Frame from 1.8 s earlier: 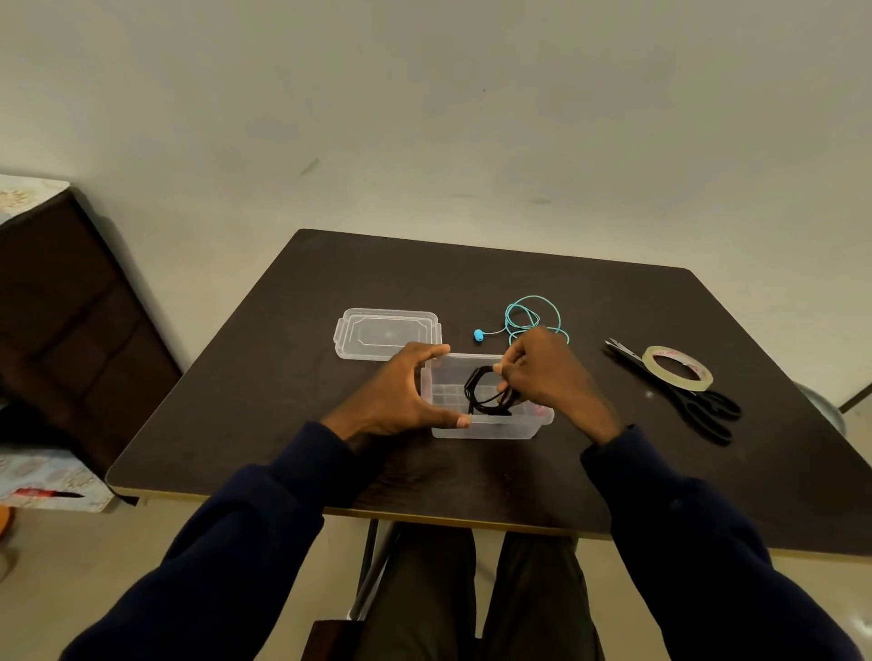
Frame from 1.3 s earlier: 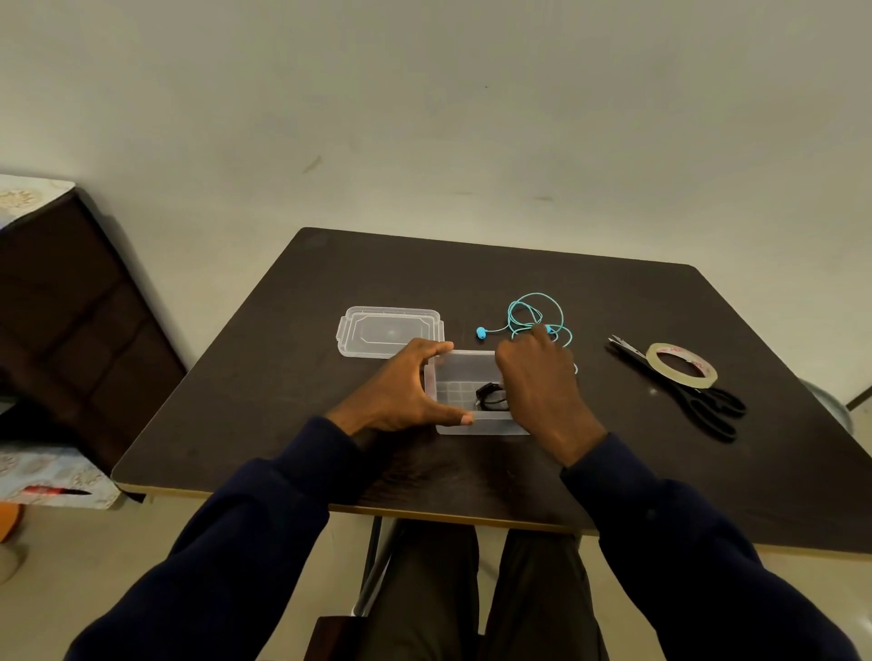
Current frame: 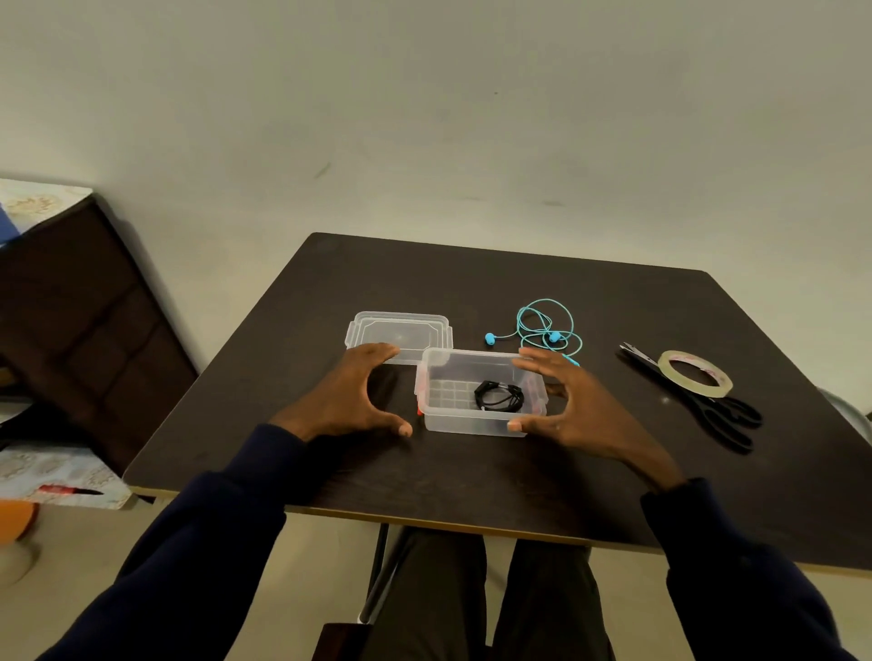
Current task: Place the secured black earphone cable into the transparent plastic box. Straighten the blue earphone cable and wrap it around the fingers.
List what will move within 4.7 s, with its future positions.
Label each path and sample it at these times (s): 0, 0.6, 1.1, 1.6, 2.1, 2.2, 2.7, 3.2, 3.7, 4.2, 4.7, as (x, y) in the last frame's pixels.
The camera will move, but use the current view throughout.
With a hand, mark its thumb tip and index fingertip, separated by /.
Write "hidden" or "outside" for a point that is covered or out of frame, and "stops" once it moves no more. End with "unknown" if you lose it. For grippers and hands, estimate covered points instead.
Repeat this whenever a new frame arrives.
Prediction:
black coiled earphone cable: (499, 397) (424, 343) (419, 335) stops
transparent plastic box: (481, 393) (400, 337) (394, 330) (391, 322) (402, 326) stops
transparent plastic lid: (399, 335) (399, 335) (399, 335) (409, 291) (426, 297) stops
blue earphones: (544, 331) (544, 331) (544, 331) (544, 331) (544, 331) (544, 331) (544, 331) (544, 339) (540, 341) (554, 352) (540, 368)
left hand: (412, 424)/(396, 346) (387, 367)/(379, 300) (387, 356)/(376, 296) (362, 262)/(377, 280) (377, 313)/(363, 280) (393, 356)/(374, 290) (399, 337)/(377, 285) (509, 405)/(514, 382) (513, 399)/(519, 388) (488, 327)/(495, 319) (504, 300)/(507, 331)
right hand: (508, 423)/(514, 353) (421, 365)/(447, 305) (440, 366)/(467, 306) (429, 362)/(450, 303) (520, 353)/(516, 329) (538, 364)/(540, 346) (558, 370)/(547, 367) (546, 375)/(550, 366) (549, 369)/(550, 355) (579, 281)/(572, 279) (534, 328)/(531, 329)

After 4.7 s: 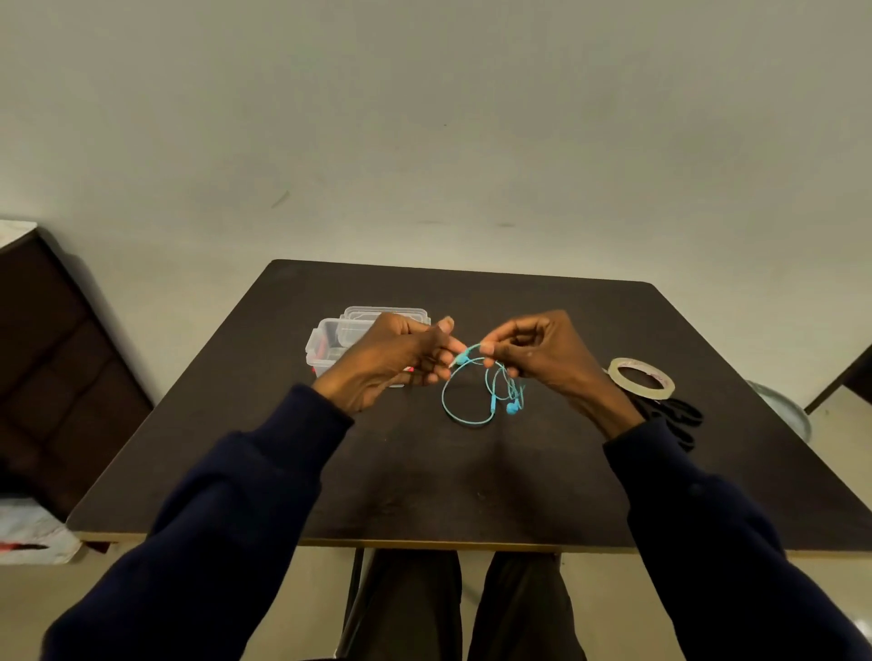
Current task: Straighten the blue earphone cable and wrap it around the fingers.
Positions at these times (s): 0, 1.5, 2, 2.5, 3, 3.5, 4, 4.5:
blue earphones: (486, 383) (473, 391) (469, 397) (466, 411) (458, 429) (449, 396) (455, 393) (454, 416)
left hand: (454, 320)/(460, 350) (423, 368)/(431, 378) (361, 388)/(360, 395) (384, 416)/(406, 386) (465, 407)/(465, 399) (379, 386)/(380, 382) (407, 393)/(403, 367) (449, 407)/(457, 403)
right hand: (484, 346)/(483, 346) (492, 390)/(488, 387) (510, 381)/(502, 379) (490, 395)/(488, 390) (469, 399)/(469, 392) (518, 397)/(516, 395) (488, 389)/(484, 382) (464, 414)/(462, 405)

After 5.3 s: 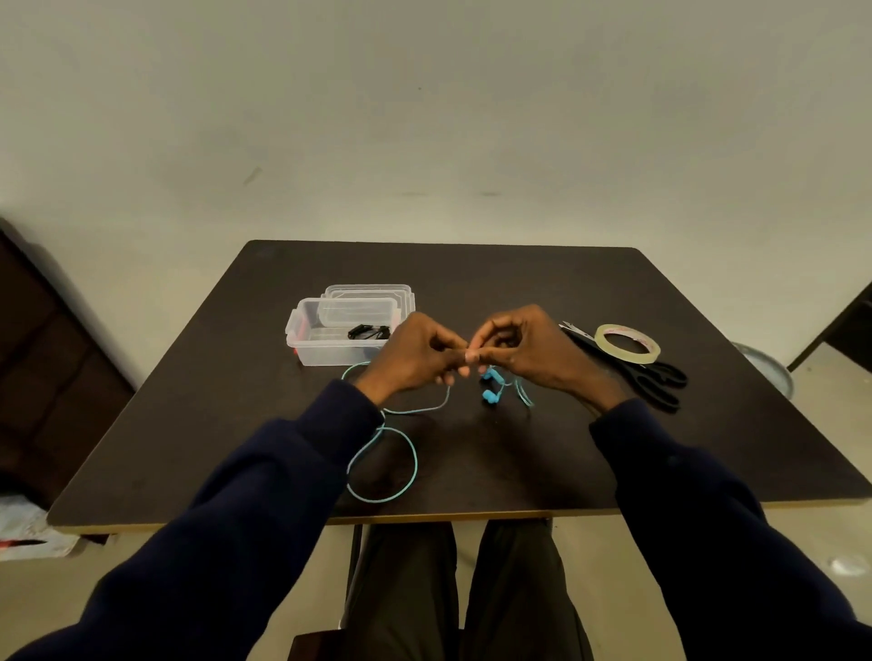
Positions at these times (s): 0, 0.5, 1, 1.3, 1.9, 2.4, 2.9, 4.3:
blue earphones: (448, 391) (417, 358) (468, 427) (467, 394) (414, 378) (419, 386) (410, 389) (399, 376)
left hand: (471, 356)/(469, 360) (400, 319)/(412, 323) (431, 358)/(430, 338) (474, 350)/(475, 358) (390, 338)/(403, 342) (427, 352)/(431, 338) (381, 360)/(384, 349) (376, 323)/(393, 329)
right hand: (471, 358)/(472, 352) (516, 344)/(511, 341) (509, 341)/(506, 345) (481, 334)/(479, 335) (533, 368)/(530, 364) (530, 372)/(526, 372) (504, 376)/(497, 369) (499, 361)/(456, 330)

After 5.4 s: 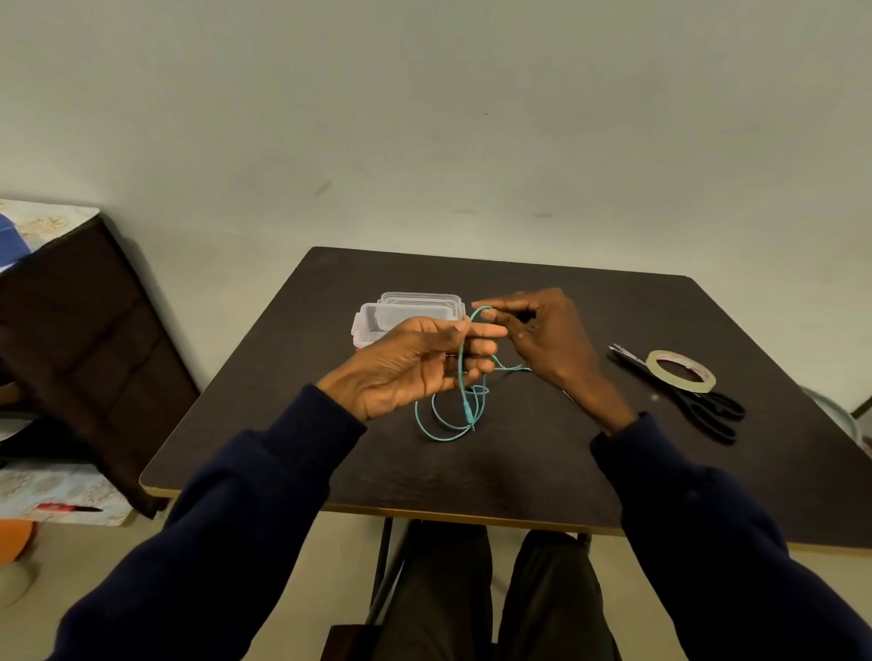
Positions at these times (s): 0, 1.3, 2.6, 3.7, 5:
blue earphones: (466, 386) (484, 376) (476, 379) (457, 356) (457, 329)
left hand: (470, 326)/(498, 334) (461, 319)/(495, 343) (477, 329)/(497, 323) (450, 299)/(480, 304) (453, 279)/(477, 274)
right hand: (491, 312)/(477, 301) (485, 302)/(479, 300) (478, 327)/(464, 329) (471, 342)/(456, 346) (458, 332)/(448, 350)

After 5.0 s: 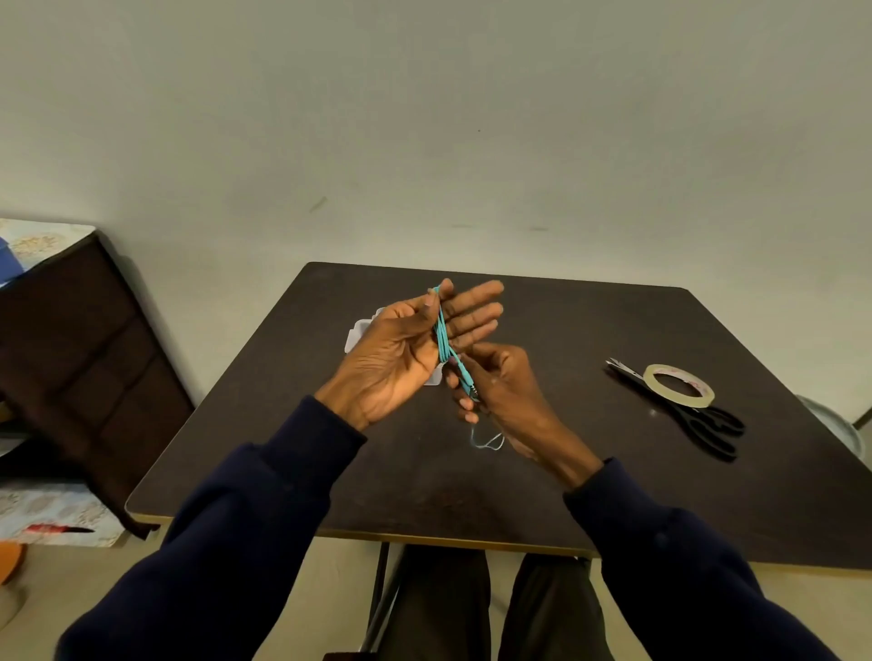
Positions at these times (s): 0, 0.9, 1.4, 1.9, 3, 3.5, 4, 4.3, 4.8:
blue earphones: (448, 349) (461, 382) (433, 348) (454, 407) (459, 423) (448, 380) (442, 419) (470, 381) (474, 398)
left hand: (443, 299)/(467, 294) (464, 341)/(484, 384) (431, 309)/(453, 293) (455, 354)/(477, 396) (469, 374)/(468, 406) (458, 366)/(473, 403) (455, 378)/(470, 400) (462, 371)/(476, 399) (466, 381)/(477, 401)
right hand: (449, 351)/(440, 370) (481, 338)/(477, 338) (439, 421)/(418, 428) (474, 386)/(468, 388) (483, 382)/(469, 380) (472, 377)/(459, 374) (476, 395)/(465, 389) (475, 389)/(470, 385) (481, 397)/(477, 384)

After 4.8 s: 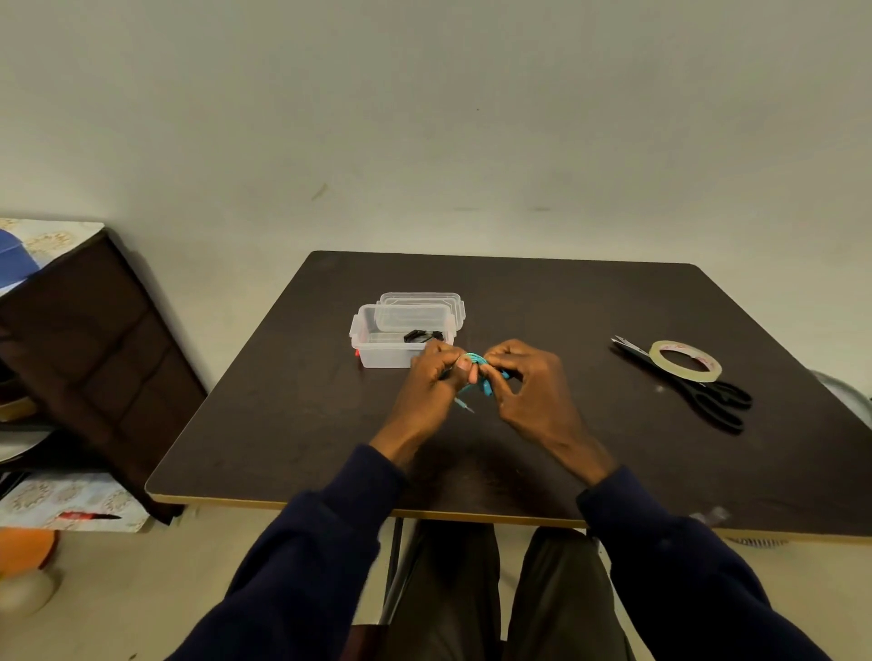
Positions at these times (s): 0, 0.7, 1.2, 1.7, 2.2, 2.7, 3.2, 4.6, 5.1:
blue earphones: (477, 376) (464, 385) (470, 382) (482, 389) (484, 395) (483, 395) (479, 398) (467, 392) (473, 389)
right hand: (483, 375)/(479, 362) (479, 371)/(480, 365) (468, 379)/(482, 373) (472, 369)/(473, 369) (490, 389)/(480, 385) (505, 394)/(487, 382) (508, 386)/(494, 374) (504, 384)/(502, 366) (475, 395)/(483, 384)

